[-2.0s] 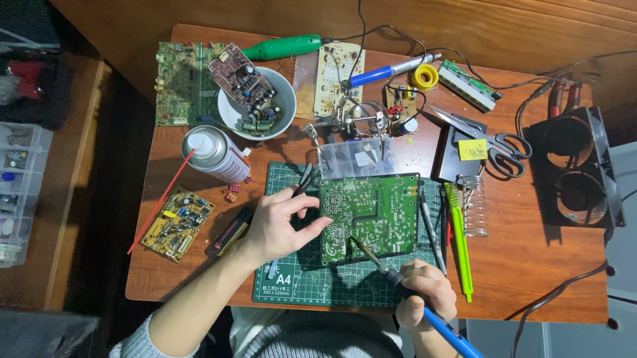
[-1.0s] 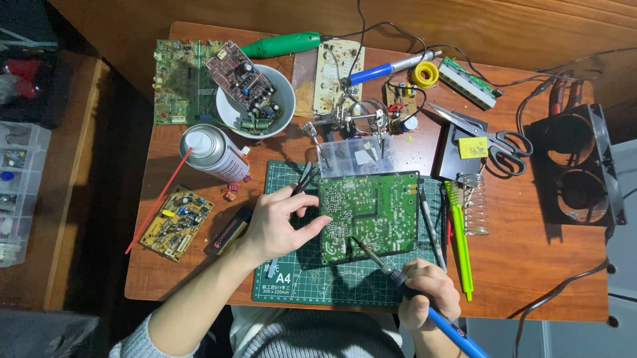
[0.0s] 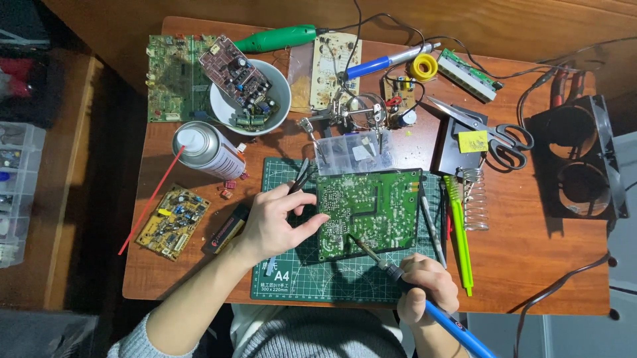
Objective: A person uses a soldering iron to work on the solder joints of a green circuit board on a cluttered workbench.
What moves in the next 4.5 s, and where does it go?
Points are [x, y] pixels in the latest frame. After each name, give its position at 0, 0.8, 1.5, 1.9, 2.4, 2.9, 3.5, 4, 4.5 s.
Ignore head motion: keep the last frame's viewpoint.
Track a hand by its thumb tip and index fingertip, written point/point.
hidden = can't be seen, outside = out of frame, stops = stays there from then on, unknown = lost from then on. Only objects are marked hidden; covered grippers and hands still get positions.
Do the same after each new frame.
blue-handled soldering iron: [420, 297] [423, 300] [426, 299] [423, 298] [422, 298] [424, 299] [424, 297] [425, 296] [435, 296]
right hand: [417, 292]/[407, 278] [423, 295]/[410, 283] [422, 286]/[410, 284] [415, 282]/[404, 282] [417, 286]/[405, 283] [420, 286]/[407, 283] [423, 292]/[410, 281] [420, 286]/[408, 280] [445, 295]/[426, 285]

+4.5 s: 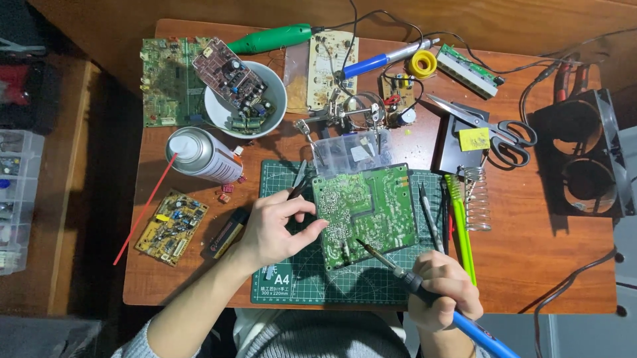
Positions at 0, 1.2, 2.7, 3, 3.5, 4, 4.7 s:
blue-handled soldering iron: [436, 300] [420, 298] stops
right hand: [446, 299]/[427, 288] [417, 292]/[404, 283] [425, 292]/[410, 278] [419, 285]/[406, 278] stops

